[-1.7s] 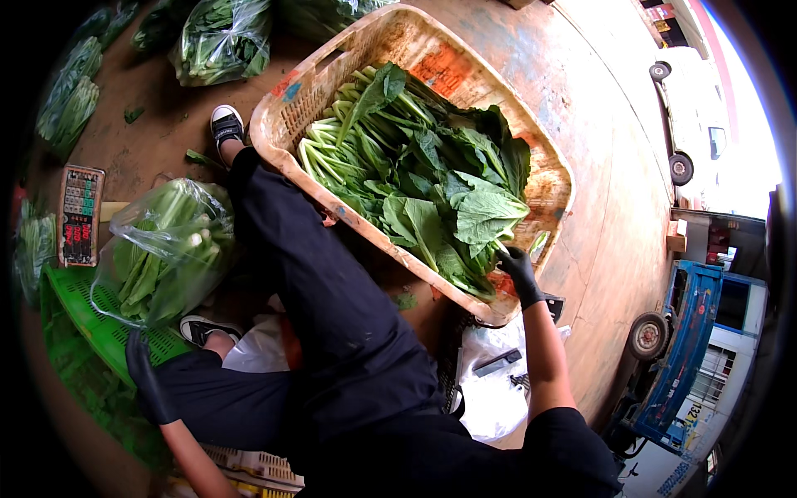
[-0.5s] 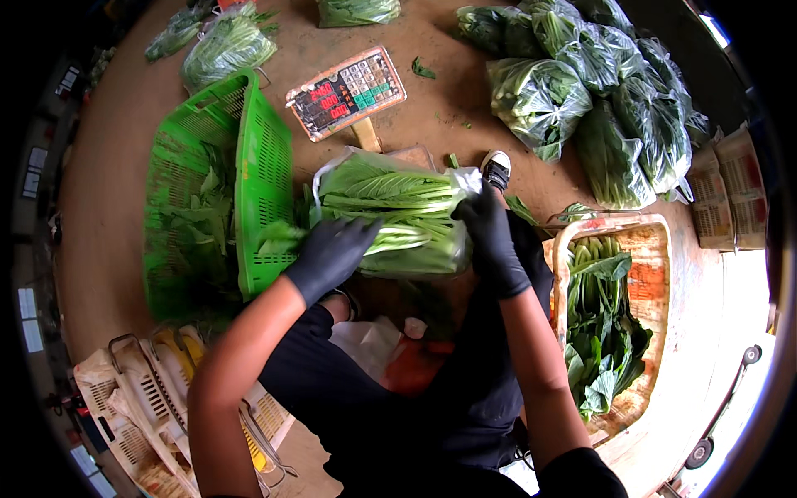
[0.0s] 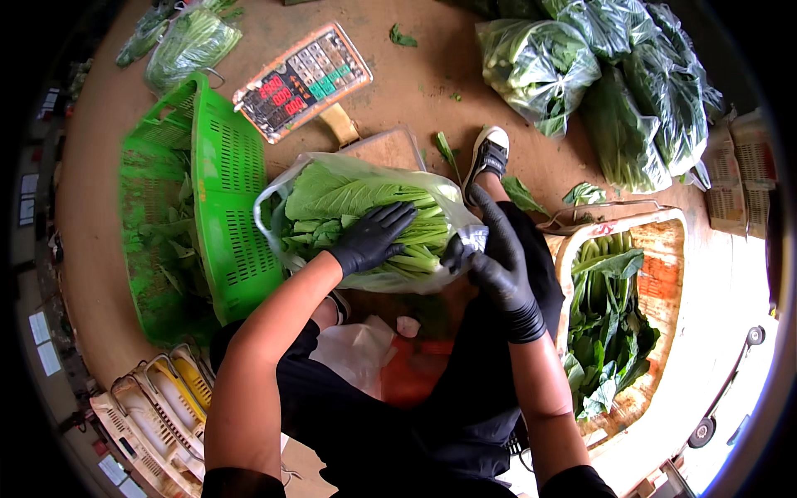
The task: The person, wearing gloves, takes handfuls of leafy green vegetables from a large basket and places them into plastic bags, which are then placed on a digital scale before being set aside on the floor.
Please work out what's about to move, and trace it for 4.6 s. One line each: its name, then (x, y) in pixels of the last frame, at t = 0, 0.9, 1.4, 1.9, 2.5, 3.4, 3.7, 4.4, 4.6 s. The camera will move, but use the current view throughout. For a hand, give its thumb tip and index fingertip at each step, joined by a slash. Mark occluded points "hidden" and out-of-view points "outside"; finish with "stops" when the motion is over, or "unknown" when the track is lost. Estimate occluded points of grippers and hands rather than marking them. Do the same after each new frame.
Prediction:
clear plastic bag filled with greens: (371, 222) (350, 220) (307, 227) (335, 229) (345, 246) (314, 244) (354, 203) (324, 216) (321, 230)
small handful of leafy greens: (361, 230) (339, 240) hidden hidden hidden hidden hidden hidden hidden
left hand: (402, 246)/(415, 210) (278, 248)/(259, 217) (241, 250)/(256, 255) (355, 235)/(361, 227) (363, 225)/(359, 217) (347, 287)/(341, 274) (339, 213)/(341, 233) (284, 254)/(284, 290) (261, 223)/(269, 258)
right hand: (471, 261)/(474, 192) (424, 301)/(428, 242) (356, 230)/(355, 210) (344, 233)/(338, 219) (413, 277)/(401, 269) (355, 285)/(363, 257) (365, 265)/(372, 251) (344, 246)/(374, 249) (342, 230)/(365, 232)

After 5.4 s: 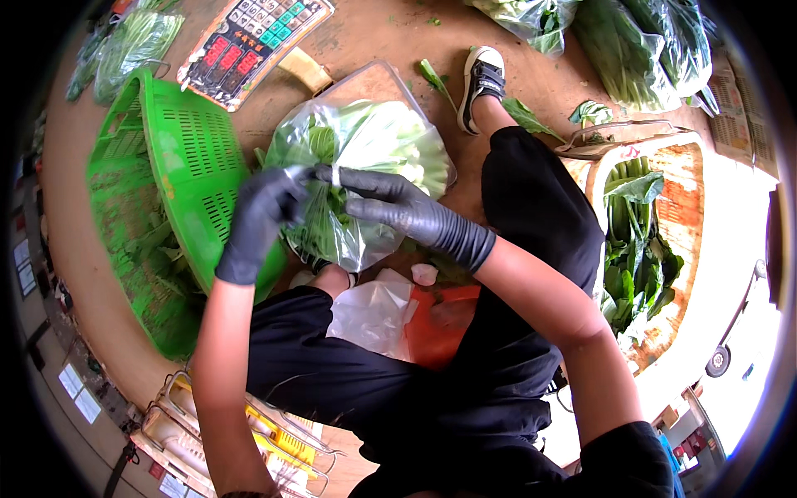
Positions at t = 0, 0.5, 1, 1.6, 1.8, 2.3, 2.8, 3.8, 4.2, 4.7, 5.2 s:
clear plastic bag filled with greens: (359, 174) (337, 178) (354, 168) (358, 309) (364, 205) hidden hidden hidden hidden hidden hidden
clear plastic bag: hidden hidden hidden hidden hidden (334, 335) (352, 325) (350, 359) (357, 280) (500, 372) (451, 442)
left hand: (286, 170)/(299, 175) (307, 206)/(310, 186) (310, 103)/(311, 108) (215, 264)/(214, 245) (189, 310)/(185, 286) (341, 350)/(331, 342) (354, 332)/(351, 327) (371, 373)/(369, 363) (282, 428)/(329, 377) (419, 409)/(426, 403) (406, 407)/(394, 415)
right hand: (346, 209)/(329, 184) (327, 170)/(299, 157) (325, 210)/(328, 205) (365, 281)/(382, 258) (440, 109)/(424, 106) (714, 49)/(686, 11) (640, 320)/(636, 261) (296, 434)/(280, 417) (466, 416)/(483, 345) (546, 387)/(590, 327) (503, 472)/(540, 455)

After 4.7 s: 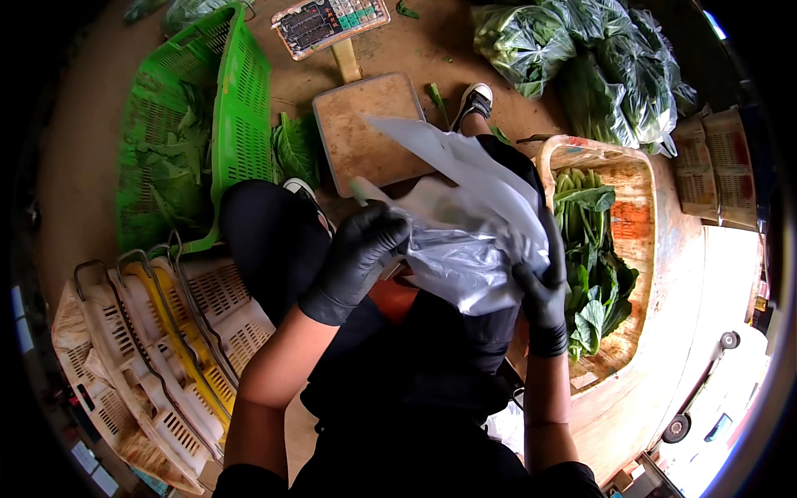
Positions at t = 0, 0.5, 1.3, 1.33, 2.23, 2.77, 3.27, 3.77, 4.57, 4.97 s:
clear plastic bag: (467, 224) (423, 257) (403, 200) (404, 199) (341, 148) (381, 147) (397, 124) (396, 134) stops
bunch of leafy greens: hidden hidden hidden hidden hidden hidden (591, 322) (591, 322) (560, 322) (575, 335)
left hand: (397, 221)/(402, 230) (378, 254)/(365, 258) (364, 180)/(381, 127) (378, 174)/(401, 132) (373, 131)/(375, 129) (358, 172)/(370, 158) (352, 140)/(366, 135) (324, 177)/(339, 161) (374, 209)/(390, 194) (341, 220)/(350, 205)
right hand: (510, 267)/(540, 210) (482, 268)/(515, 225) (522, 228)/(498, 175) (524, 211)/(501, 160) (400, 135)/(400, 129) (382, 104)/(392, 106) (633, 241)/(639, 232) (582, 359)/(603, 343) (531, 380)/(545, 366) (556, 374)/(549, 362)

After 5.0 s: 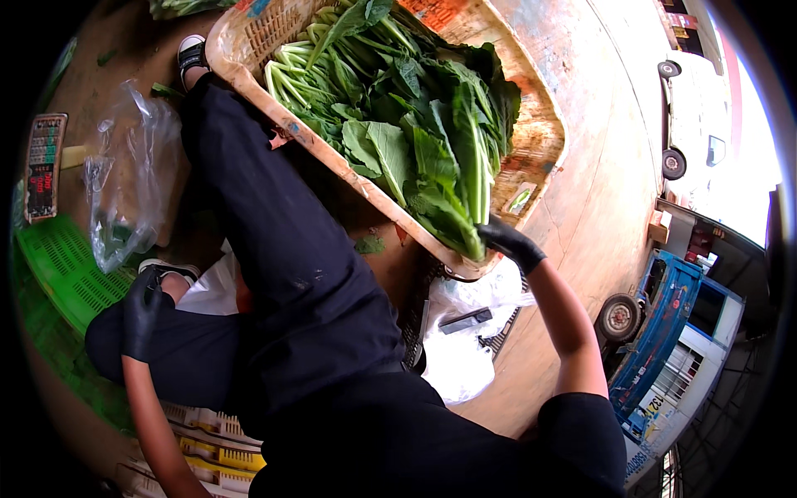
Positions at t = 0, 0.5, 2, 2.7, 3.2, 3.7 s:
bunch of leafy greens: (458, 168) (541, 90) (451, 154) (445, 161) stops
left hand: (153, 286)/(150, 268) (157, 279)/(153, 261) (167, 287)/(162, 266) (179, 284)/(172, 265) (184, 283)/(178, 265) (181, 293)/(175, 274)
right hand: (469, 227)/(459, 212) (579, 160)/(551, 133) (471, 201)/(463, 197) (458, 211)/(451, 194) (456, 223)/(451, 209) (480, 200)/(466, 194)

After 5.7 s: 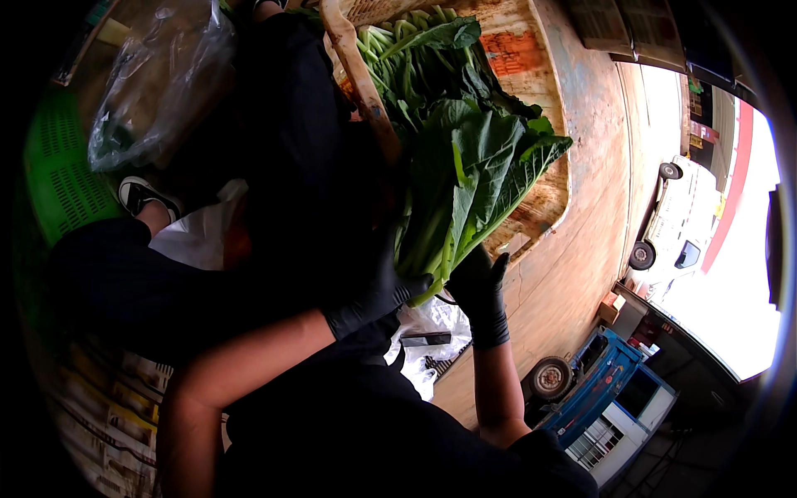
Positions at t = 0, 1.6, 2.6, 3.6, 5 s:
clear plastic bag: (159, 90) (149, 91) (149, 91) (197, 85) (197, 85)
bunch of leafy greens: (463, 193) (141, 106) (163, 103) stops
bunch of leafy greens: hidden hidden hidden (423, 186) (475, 170)
left hand: (432, 281)/(411, 212) (113, 160)/(114, 152) (119, 200)/(118, 169) (154, 218)/(162, 193) (432, 244)/(430, 251)
right hand: (456, 265)/(450, 234) (174, 88)/(154, 84) (478, 76)/(485, 54) (418, 242)/(445, 216) (509, 229)/(490, 218)

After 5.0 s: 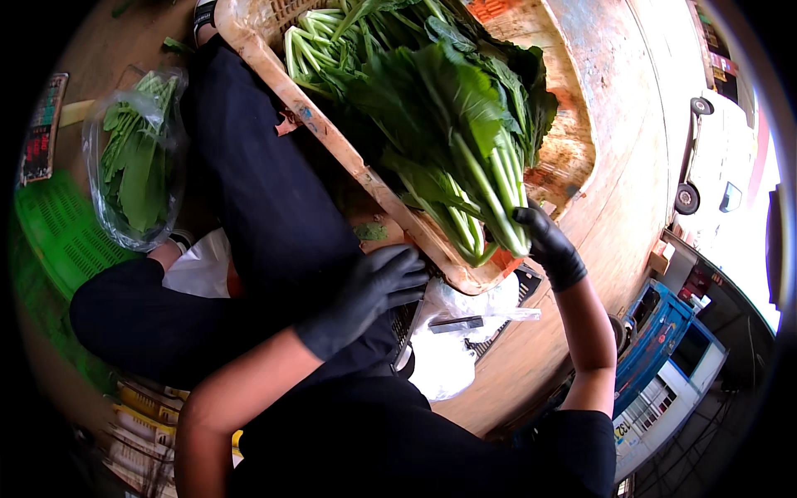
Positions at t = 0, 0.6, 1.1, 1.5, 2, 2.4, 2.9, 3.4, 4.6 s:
bunch of leafy greens: (461, 143) (450, 146) (436, 149) (394, 166) (347, 140) (310, 143) (333, 145) (254, 179) (264, 178)
left hand: (405, 252)/(418, 252) (434, 214)/(440, 195) (427, 215)/(442, 212) (391, 240)/(401, 205) (329, 204)/(352, 174) (296, 213)/(326, 186) (249, 252)/(285, 223) (250, 271)/(285, 250) (248, 263)/(279, 244)
right hand: (513, 212)/(493, 197) (462, 239)/(496, 178) (448, 262)/(473, 218) (491, 204)/(529, 160) (478, 189)/(510, 149) (355, 135)/(377, 91) (365, 201)/(381, 158) (336, 240)/(345, 176) (487, 186)/(512, 138)

